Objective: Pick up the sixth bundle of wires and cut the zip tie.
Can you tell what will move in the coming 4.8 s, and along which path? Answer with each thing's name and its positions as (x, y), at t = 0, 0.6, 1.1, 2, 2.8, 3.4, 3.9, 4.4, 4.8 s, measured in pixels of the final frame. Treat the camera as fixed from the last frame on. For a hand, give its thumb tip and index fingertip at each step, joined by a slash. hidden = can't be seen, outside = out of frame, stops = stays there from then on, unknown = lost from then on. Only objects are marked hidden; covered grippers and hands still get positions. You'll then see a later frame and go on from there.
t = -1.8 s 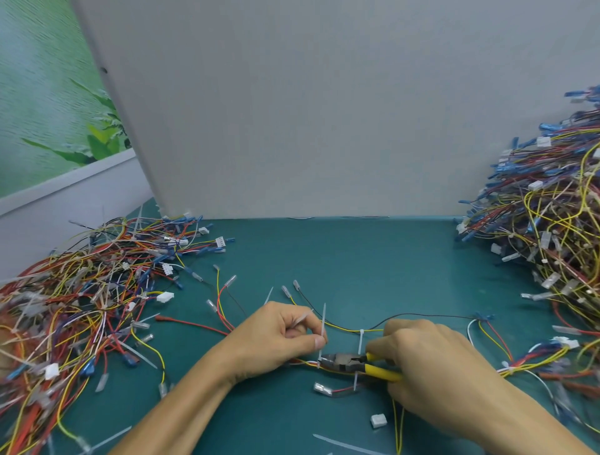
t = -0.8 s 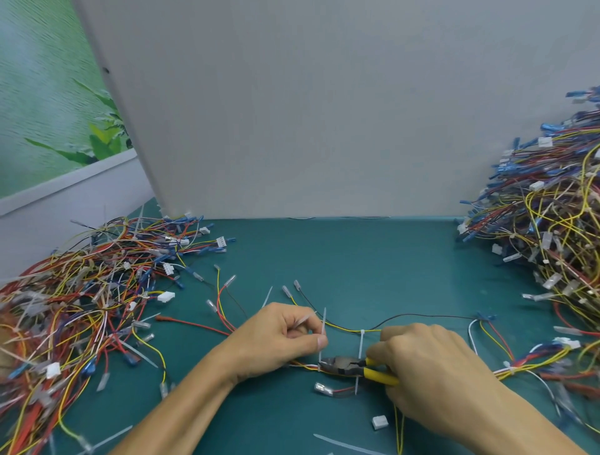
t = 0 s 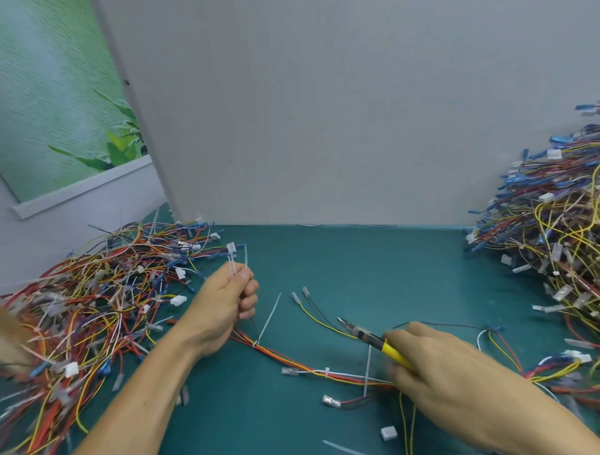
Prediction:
yellow-handled cutting pliers: (382, 346) (304, 339) (289, 346) (288, 348) (284, 345) (385, 295) (387, 320) (384, 327) (398, 312)
multicolored wire bundle: (352, 377) (298, 366) (280, 364) (283, 364) (288, 365) (376, 385) (376, 385) (377, 390) (378, 390)
bunch of white zip tie tails: (238, 263) (263, 292) (254, 291) (252, 291) (254, 292) (241, 254) (350, 340) (350, 339) (350, 334)
left hand: (247, 272)/(250, 279) (274, 311)/(266, 316) (273, 311)/(264, 315) (274, 311)/(264, 315) (272, 310)/(264, 315) (255, 258)/(255, 273) (358, 351)/(364, 332) (361, 342)/(351, 347) (362, 344)/(356, 347)
right hand: (377, 354)/(401, 366) (315, 333)/(332, 336) (298, 346)/(311, 349) (301, 344)/(317, 348) (303, 338)/(309, 344) (388, 308)/(402, 310) (394, 336)/(402, 336) (377, 337)/(396, 338) (393, 327)/(412, 328)

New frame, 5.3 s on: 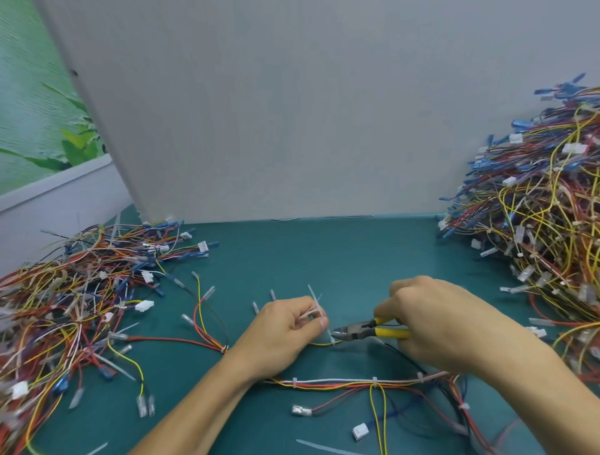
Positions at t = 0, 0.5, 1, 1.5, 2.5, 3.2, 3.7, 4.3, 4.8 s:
yellow-handled cutting pliers: (375, 329) (374, 330) (369, 332) (365, 329) (400, 285) (478, 326) (457, 325) (419, 214) (414, 279)
multicolored wire bundle: (352, 383) (351, 382) (350, 382) (350, 383) (358, 389) (350, 387) (340, 392) (333, 325) (337, 339)
bunch of white zip tie tails: (310, 311) (309, 309) (309, 306) (304, 301) (351, 348) outside outside hidden hidden
left hand: (325, 318)/(321, 331) (324, 317)/(318, 329) (324, 316)/(318, 329) (320, 311)/(314, 327) (338, 355)/(333, 371) outside (258, 342)/(218, 365) (273, 257)/(273, 260) (279, 287)/(278, 296)
right hand: (386, 322)/(373, 316) (395, 320)/(369, 314) (402, 319)/(383, 323) (396, 315)/(379, 323) (408, 286)/(400, 281) (468, 335)/(498, 350) (460, 328)/(478, 332) (420, 227)/(430, 229) (404, 282)/(430, 282)

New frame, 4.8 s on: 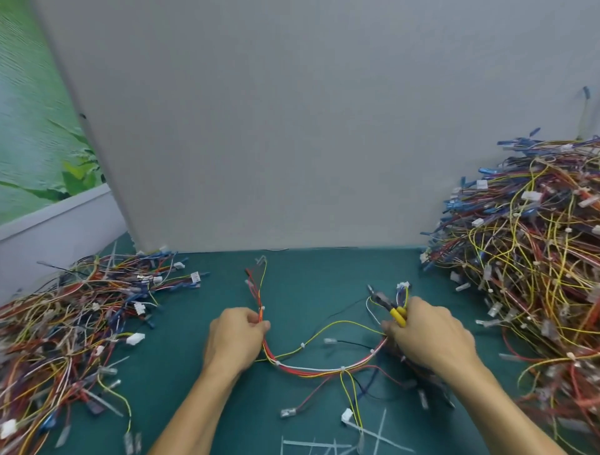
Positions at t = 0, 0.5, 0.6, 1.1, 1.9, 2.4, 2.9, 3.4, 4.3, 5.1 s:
yellow-handled cutting pliers: (395, 312) (432, 264) (432, 265) (401, 267) (412, 266) (407, 267) (401, 268) (401, 265) (356, 268) (496, 73)
multicolored wire bundle: (322, 372) (323, 309) (323, 309) (316, 356) (327, 354) (327, 356) (322, 362) (316, 348) (341, 262) (452, 220)
left hand: (267, 319)/(266, 329) (249, 285)/(249, 277) (250, 285)/(248, 277) (275, 295)/(280, 284) (276, 285)/(280, 278) (273, 284)/(280, 275) (278, 286)/(282, 276) (294, 283)/(282, 266) (341, 301)/(354, 293) (356, 429)/(393, 416)
right hand: (386, 315)/(410, 316) (396, 267)/(408, 270) (396, 267)/(407, 267) (369, 277)/(369, 268) (377, 270)/(377, 264) (374, 272)/(373, 265) (366, 283)/(369, 269) (364, 282)/(370, 269) (344, 270)/(356, 295) (463, 75)/(459, 106)

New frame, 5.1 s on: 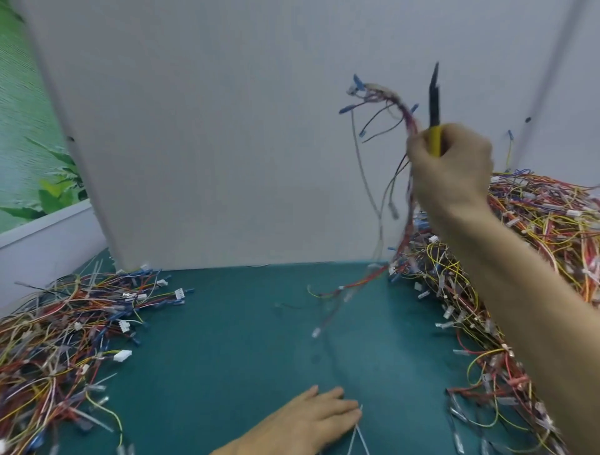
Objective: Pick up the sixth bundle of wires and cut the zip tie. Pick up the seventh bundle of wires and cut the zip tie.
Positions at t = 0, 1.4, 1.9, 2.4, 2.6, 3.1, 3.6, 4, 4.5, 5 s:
yellow-handled cutting pliers: (434, 129) hidden hidden hidden (328, 371) (327, 371) (326, 371) (325, 371) (324, 371) (356, 334)
multicolored wire bundle: (405, 239) hidden (477, 171) stops
multicolored wire bundle with zip ties: hidden hidden hidden hidden hidden (63, 314) (28, 323) (37, 296) (56, 282) (186, 349)

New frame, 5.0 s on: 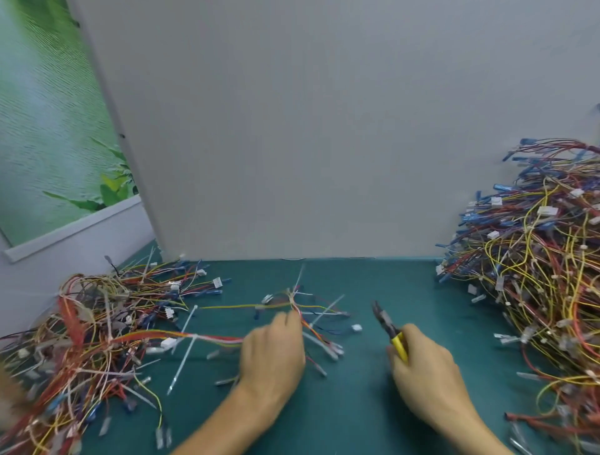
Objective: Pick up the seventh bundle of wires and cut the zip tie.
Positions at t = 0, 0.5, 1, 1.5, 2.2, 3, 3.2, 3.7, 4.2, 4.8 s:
yellow-handled cutting pliers: (396, 339) (374, 317) (403, 278) (450, 277) (462, 283) (445, 302) (420, 275) (305, 314) (313, 274) (339, 305)
multicolored wire bundle with zip ties: (217, 340) (254, 361) (286, 324) (354, 331) (369, 346) (372, 346) (378, 351) (424, 391) (441, 382) (391, 398)
left hand: (294, 332)/(292, 329) (332, 380)/(341, 380) (352, 369)/(341, 333) (277, 316)/(261, 293) (260, 368)/(246, 342) (263, 318)/(271, 313) (273, 315)/(279, 314) (254, 343)/(253, 344) (139, 402)/(154, 390) (283, 327)/(274, 358)
right hand: (390, 342)/(400, 351) (362, 314)/(375, 329) (394, 295)/(398, 291) (457, 293)/(465, 284) (468, 300)/(477, 291) (462, 313)/(461, 303) (434, 293)/(431, 276) (310, 323)/(308, 308) (325, 290)/(319, 269) (320, 312)/(332, 312)

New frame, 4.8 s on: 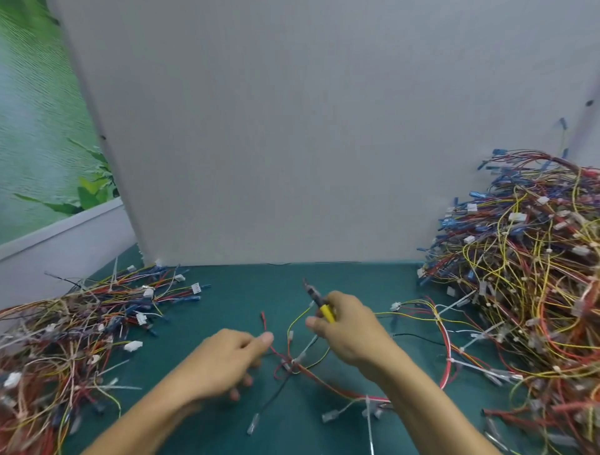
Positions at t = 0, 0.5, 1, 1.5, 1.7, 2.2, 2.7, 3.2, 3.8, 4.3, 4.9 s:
yellow-handled cutting pliers: (324, 309) (428, 318) (436, 277) (394, 334) (383, 347) (397, 361) (425, 325) (409, 344) (409, 346) (410, 347) (449, 318)
multicolored wire bundle with zip ties: (375, 399) (375, 403) (327, 342) (322, 397) (318, 403) (325, 429) (320, 416) (322, 430) (324, 414) stops
left hand: (270, 332)/(260, 363) (309, 330)/(285, 327) (230, 287)/(236, 285) (224, 340)/(220, 326) (283, 333)/(284, 334) (321, 263)/(297, 249) (280, 364)/(276, 362) (250, 360)/(232, 369) (256, 354)/(261, 332) (259, 353)/(269, 342) (263, 344)/(270, 338)
right hand: (306, 315)/(318, 316) (441, 325)/(439, 318) (414, 284)/(416, 281) (396, 345)/(404, 336) (388, 359)/(398, 350) (416, 384)/(421, 395) (405, 333)/(423, 338) (393, 352)/(409, 354) (385, 348)/(413, 348) (385, 351)/(414, 355) (421, 330)/(441, 340)

